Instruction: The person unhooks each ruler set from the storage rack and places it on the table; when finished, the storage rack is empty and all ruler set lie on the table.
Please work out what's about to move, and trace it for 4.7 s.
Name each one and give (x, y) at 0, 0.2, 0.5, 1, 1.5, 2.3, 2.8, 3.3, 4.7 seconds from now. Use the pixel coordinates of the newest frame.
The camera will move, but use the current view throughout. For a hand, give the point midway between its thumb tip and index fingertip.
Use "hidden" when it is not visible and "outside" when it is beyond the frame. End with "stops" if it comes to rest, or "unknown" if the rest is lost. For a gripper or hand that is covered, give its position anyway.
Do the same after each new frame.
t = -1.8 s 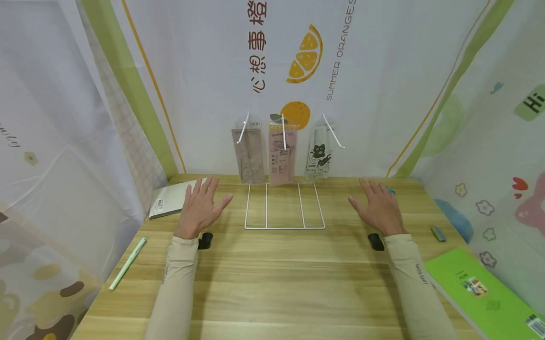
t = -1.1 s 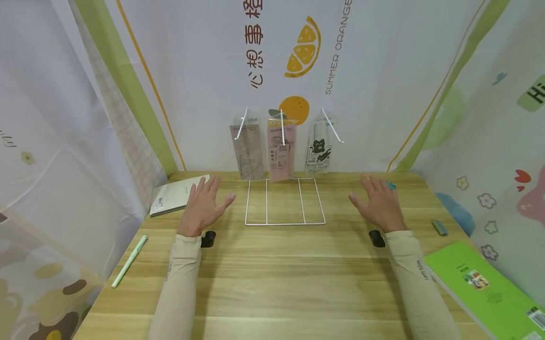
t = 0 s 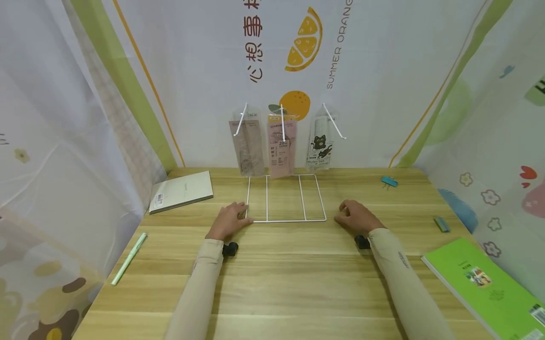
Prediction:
white ruler set with black cats: (319, 144) (319, 144) (319, 144) (319, 143) (318, 145) (324, 164) (334, 180) (342, 190) (357, 274)
right hand: (338, 213) (334, 191) (334, 150) (330, 135) (331, 137) (337, 150) (345, 163) (353, 170) (356, 250)

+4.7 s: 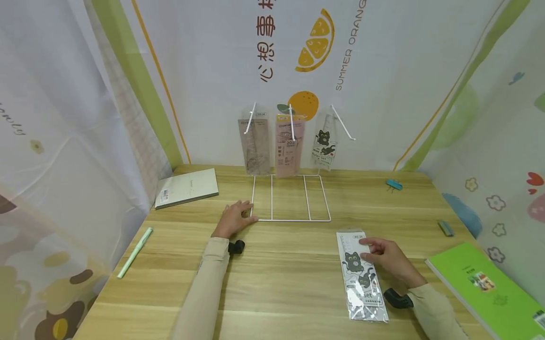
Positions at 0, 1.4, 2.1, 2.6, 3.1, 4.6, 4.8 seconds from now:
white ruler set with black cats: (361, 275) (374, 275) stops
white ruler set with black cats: (324, 143) (324, 143) (327, 142) (327, 144) (328, 155) (353, 189) (353, 198)
right hand: (361, 251) (349, 156) (334, 129) (334, 130) (339, 139) (364, 172) (364, 179)

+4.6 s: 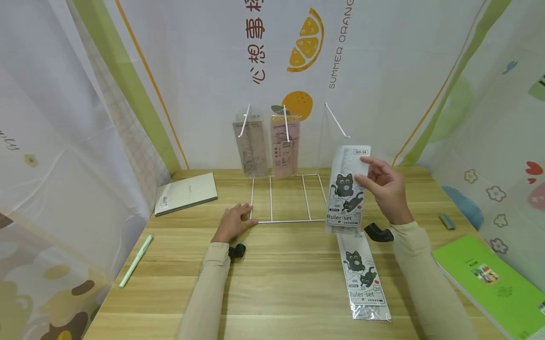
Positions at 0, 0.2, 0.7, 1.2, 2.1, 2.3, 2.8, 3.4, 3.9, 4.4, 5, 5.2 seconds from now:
white ruler set with black cats: (347, 187) (348, 196) (335, 242) (327, 268) (329, 273) stops
pink ruler set with printed label: (285, 148) (285, 148) (285, 148) (285, 148) (285, 148) (285, 148) (285, 148) (284, 148) (283, 148) (284, 162) (286, 179) (286, 183)
right hand: (359, 169) (359, 176) (337, 215) (328, 242) (328, 250) (328, 237) (312, 171) (293, 142) (290, 143) (292, 149) (294, 166) (295, 171)

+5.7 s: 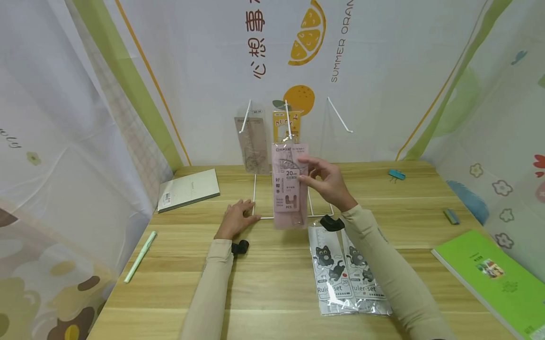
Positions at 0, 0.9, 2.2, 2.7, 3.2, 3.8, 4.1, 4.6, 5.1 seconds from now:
pink ruler set with printed label: (290, 185) (293, 188) (292, 271) stops
yellow duck ruler set: (286, 128) (286, 128) (286, 128) (286, 128) (286, 128) (286, 128) (278, 136) (279, 142) (287, 149)
right hand: (299, 170) (305, 172) (297, 248) (298, 248) (306, 180) (298, 136) (291, 131) (290, 131) (294, 137)

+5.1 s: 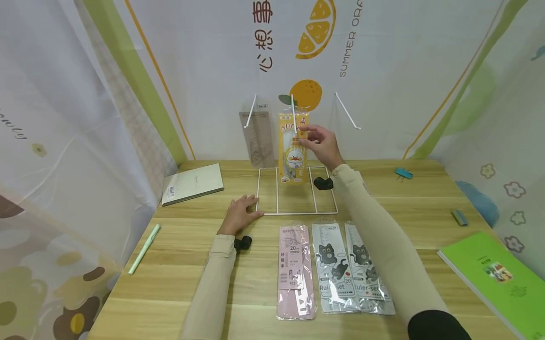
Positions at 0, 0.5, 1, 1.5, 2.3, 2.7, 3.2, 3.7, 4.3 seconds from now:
yellow duck ruler set: (293, 148) (291, 162) (294, 177) (295, 183) (284, 245) (272, 269) (259, 269) stops
right hand: (300, 134) (300, 148) (302, 161) (305, 165) (283, 219) (271, 242) (263, 244) (288, 217) (333, 207)

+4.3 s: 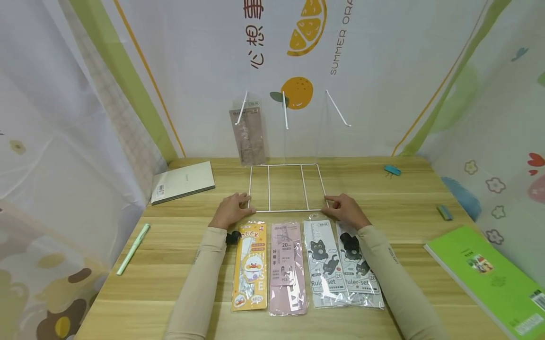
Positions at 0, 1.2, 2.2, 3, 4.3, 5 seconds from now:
translucent mauve ruler set: (248, 137) (249, 137) (250, 148) (244, 170) (230, 225) (212, 263)
left hand: (251, 203) (240, 129) (239, 132) (233, 150) (224, 204) (211, 237)

